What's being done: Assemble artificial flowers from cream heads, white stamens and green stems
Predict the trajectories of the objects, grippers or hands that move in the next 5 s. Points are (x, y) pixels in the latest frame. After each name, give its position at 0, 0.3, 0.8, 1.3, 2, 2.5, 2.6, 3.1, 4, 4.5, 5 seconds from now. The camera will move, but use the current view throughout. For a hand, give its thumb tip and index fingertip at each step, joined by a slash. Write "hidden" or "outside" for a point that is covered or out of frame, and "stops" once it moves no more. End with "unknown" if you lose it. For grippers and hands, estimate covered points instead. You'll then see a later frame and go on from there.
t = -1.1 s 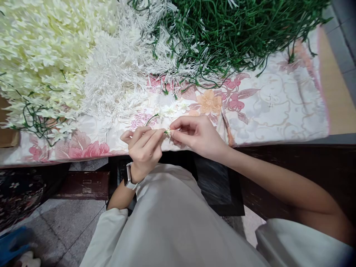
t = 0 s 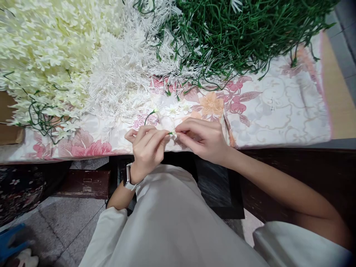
green forked stem: (146, 121) (147, 125) (149, 127) (155, 126) (156, 125) (156, 126) (157, 126) (146, 123) (152, 121) (153, 121) hidden
left hand: (166, 134)/(168, 135) (165, 137)/(171, 134) (167, 138)/(173, 131) (168, 140)/(176, 131) (168, 140)/(175, 132) (168, 140)/(173, 133) (168, 140)/(173, 133) (167, 136)/(169, 134) (169, 135)/(171, 135) (163, 130)/(165, 132) (40, 106)/(20, 98)
right hand: (178, 133)/(176, 137) (176, 135)/(175, 136) (184, 134)/(177, 132) (180, 131)/(174, 134) (179, 130)/(173, 134) (179, 129)/(174, 133) (180, 129)/(174, 132) (181, 135)/(178, 124) (177, 133)/(176, 136) (179, 131)/(179, 128) (196, 113)/(194, 112)

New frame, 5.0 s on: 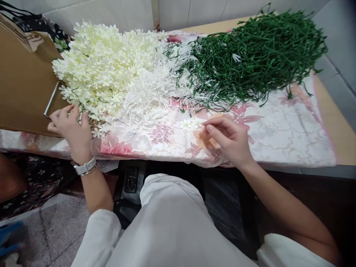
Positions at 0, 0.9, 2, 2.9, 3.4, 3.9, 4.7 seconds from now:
green forked stem: hidden hidden (164, 140) (124, 139) stops
cream flower head: hidden hidden hidden (193, 122) (166, 134) (147, 132) (148, 132)
left hand: (90, 110)/(80, 104) (146, 133)/(147, 121) (154, 132)/(155, 133) (130, 135)/(121, 126) (163, 132)/(163, 129) (149, 133)/(148, 130) (150, 133)/(149, 131)
right hand: (207, 126)/(205, 126) (211, 81)/(212, 80) (168, 138)/(174, 137) (198, 125)/(197, 122) (166, 129)/(169, 132) (169, 115)/(168, 116) (165, 122)/(172, 121)

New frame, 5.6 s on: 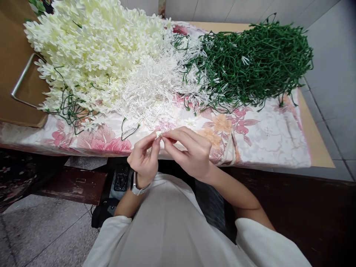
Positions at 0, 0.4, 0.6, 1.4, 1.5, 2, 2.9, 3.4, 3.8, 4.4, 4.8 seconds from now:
green forked stem: (125, 138) (125, 138) (125, 138) (125, 138) (125, 138) (125, 138) (125, 138) (123, 128) (122, 120) (120, 108) (151, 132)
cream flower head: (158, 135) (169, 145) (170, 147) (179, 153) (179, 150) (180, 135) (183, 134) (181, 133) (183, 133) (182, 134) (185, 130)
white stamen: (161, 136) (172, 144) (173, 145) hidden hidden hidden hidden hidden hidden hidden hidden
left hand: (158, 140)/(154, 134) (166, 151)/(167, 144) (166, 148)/(165, 138) (176, 151)/(176, 148) (177, 150)/(177, 147) (179, 135)/(177, 132) (178, 133)/(175, 133) (152, 128)/(150, 124) (134, 128)/(134, 126) (121, 102)/(119, 96) (156, 123)/(157, 119)
right hand: (168, 139)/(159, 141) (174, 145)/(171, 146) (176, 147)/(173, 147) (182, 151)/(179, 154) (182, 150)/(179, 151) (180, 143)/(181, 125) (188, 136)/(189, 132) (185, 134)/(183, 134) (187, 136)/(185, 136) (186, 135)/(183, 133) (188, 133)/(186, 131)

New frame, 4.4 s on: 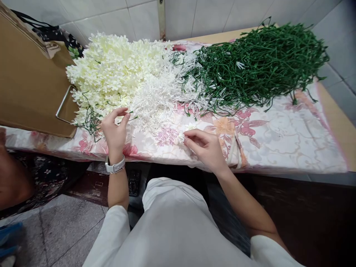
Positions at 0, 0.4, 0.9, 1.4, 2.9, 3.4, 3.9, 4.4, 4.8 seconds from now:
green forked stem: (128, 119) (149, 136) (161, 152) (169, 147) (172, 145) (174, 139) (175, 140) (171, 140) (168, 140)
cream flower head: (181, 138) (181, 134) (179, 140) (181, 138) (176, 130) (176, 125) stops
cream flower head: hidden hidden hidden hidden hidden (192, 124) (189, 127) (187, 143) (160, 127)
left hand: (128, 113)/(127, 109) (155, 129)/(156, 125) (173, 141)/(174, 142) (175, 141)/(177, 139) (174, 134)/(175, 133) (175, 130)/(174, 122) (175, 132)/(176, 128) (185, 143)/(187, 138) (162, 125)/(163, 128)
right hand: (184, 139)/(182, 137) (185, 137)/(182, 135) (188, 141)/(182, 142) (186, 139)/(181, 141) (194, 131)/(192, 128) (195, 125)/(194, 128) (194, 125)/(192, 127) (187, 145)/(189, 144) (183, 113)/(182, 114)

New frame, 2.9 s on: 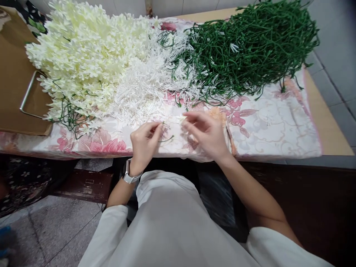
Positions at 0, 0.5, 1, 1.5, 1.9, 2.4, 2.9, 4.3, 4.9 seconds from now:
green forked stem: (162, 139) (165, 132) (165, 133) (161, 133) (157, 134) stops
cream flower head: hidden (183, 116) (179, 119) (178, 136) (147, 120) (141, 119) (145, 117) (149, 119) (151, 121)
white stamen: hidden hidden hidden hidden hidden (159, 97) (170, 100) (154, 121) (154, 122)
left hand: (164, 127)/(165, 126) (165, 123)/(164, 114) (165, 125)/(166, 121) (176, 137)/(177, 131) (149, 118)/(151, 121) (143, 116)/(142, 122) (147, 115)/(145, 121) (150, 117)/(150, 123) (152, 121)/(153, 125)
right hand: (185, 123)/(183, 120) (186, 117)/(185, 120) (184, 117)/(183, 119) (177, 139)/(180, 138) (172, 103)/(172, 105) (164, 95)/(163, 98) (175, 101)/(173, 104) (158, 118)/(156, 124) (158, 120)/(157, 125)

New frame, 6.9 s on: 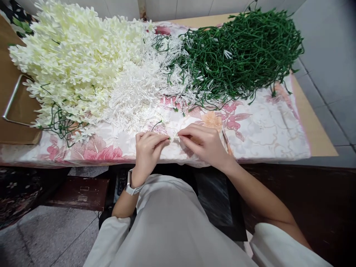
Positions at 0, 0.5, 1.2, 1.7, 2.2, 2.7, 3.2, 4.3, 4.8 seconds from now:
right hand: (182, 136)/(178, 139) (178, 140)/(175, 143) (178, 141)/(175, 145) (178, 140)/(175, 142) (178, 141)/(176, 145) (178, 140)/(177, 144) (178, 141)/(177, 145) (177, 143)/(177, 146) (181, 135)/(181, 127)

